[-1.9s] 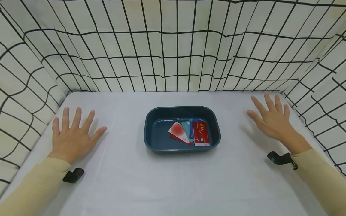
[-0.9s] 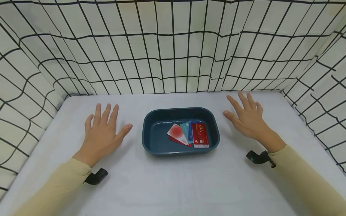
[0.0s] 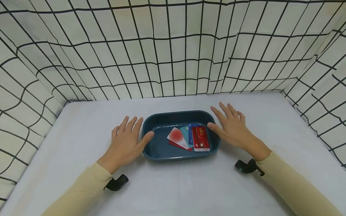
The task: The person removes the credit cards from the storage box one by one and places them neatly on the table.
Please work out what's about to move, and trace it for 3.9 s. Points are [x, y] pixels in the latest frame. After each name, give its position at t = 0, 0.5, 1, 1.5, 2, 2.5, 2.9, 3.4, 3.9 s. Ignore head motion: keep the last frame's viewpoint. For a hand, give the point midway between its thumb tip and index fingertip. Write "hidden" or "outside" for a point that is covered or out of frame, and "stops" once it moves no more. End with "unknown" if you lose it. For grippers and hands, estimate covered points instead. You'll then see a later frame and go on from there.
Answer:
dark blue plastic storage box: [181, 135] [181, 135] [181, 135] [181, 137] [181, 137] [181, 136] [181, 136] [182, 136] [187, 139]
left hand: [141, 126] [142, 128] [141, 129] [139, 130] [139, 130] [138, 132] [138, 134] [138, 136] [143, 138]
right hand: [203, 116] [203, 119] [202, 121] [203, 124] [206, 125] [206, 126] [207, 126] [207, 128] [211, 130]

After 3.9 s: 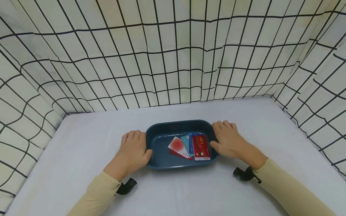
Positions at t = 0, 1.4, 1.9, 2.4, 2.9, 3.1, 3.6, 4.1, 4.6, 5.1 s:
dark blue plastic storage box: [182, 144] [193, 148] stops
left hand: [140, 145] [150, 147] [152, 147] [152, 147] [152, 142] [156, 136] [177, 128] [196, 132] [199, 130] [199, 129]
right hand: [205, 135] [216, 139] stops

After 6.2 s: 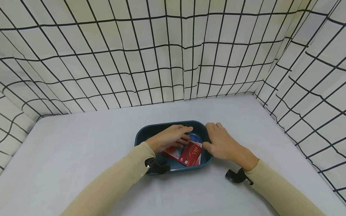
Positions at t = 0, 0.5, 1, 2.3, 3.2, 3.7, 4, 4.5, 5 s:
red VIP card: [191, 154] [194, 153] [197, 153] [199, 151] [196, 152] stops
left hand: [184, 130] [181, 134] [183, 134] [190, 139] [190, 141] [190, 137] [190, 140] [190, 142] [191, 147]

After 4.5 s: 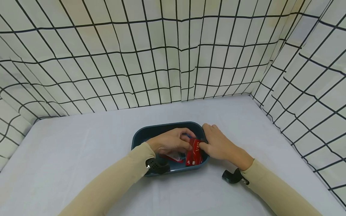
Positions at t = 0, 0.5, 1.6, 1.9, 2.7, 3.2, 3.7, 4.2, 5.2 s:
red VIP card: [194, 152] [194, 154] [180, 146] [177, 146] [163, 145] [155, 144] [144, 149] [137, 148] [118, 137]
left hand: [187, 143] [188, 148] [172, 138] [168, 139] [153, 139] [144, 138] [134, 141] [126, 140] [106, 131]

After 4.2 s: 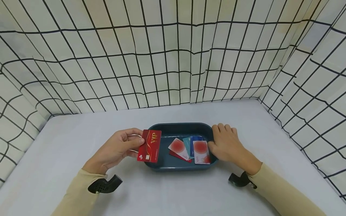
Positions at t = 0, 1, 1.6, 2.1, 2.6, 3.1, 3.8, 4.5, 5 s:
red VIP card: [149, 146] [130, 136] [127, 138] [127, 142] [127, 146] [127, 147] [130, 146] stops
left hand: [139, 138] [119, 129] [116, 132] [117, 135] [118, 139] [117, 138] [114, 137] [121, 130] [132, 126]

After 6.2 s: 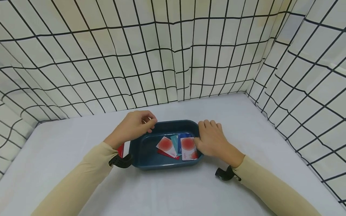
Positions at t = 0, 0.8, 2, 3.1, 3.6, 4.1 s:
left hand: [150, 122] [165, 125] [174, 131] [177, 131] [178, 132] [180, 133]

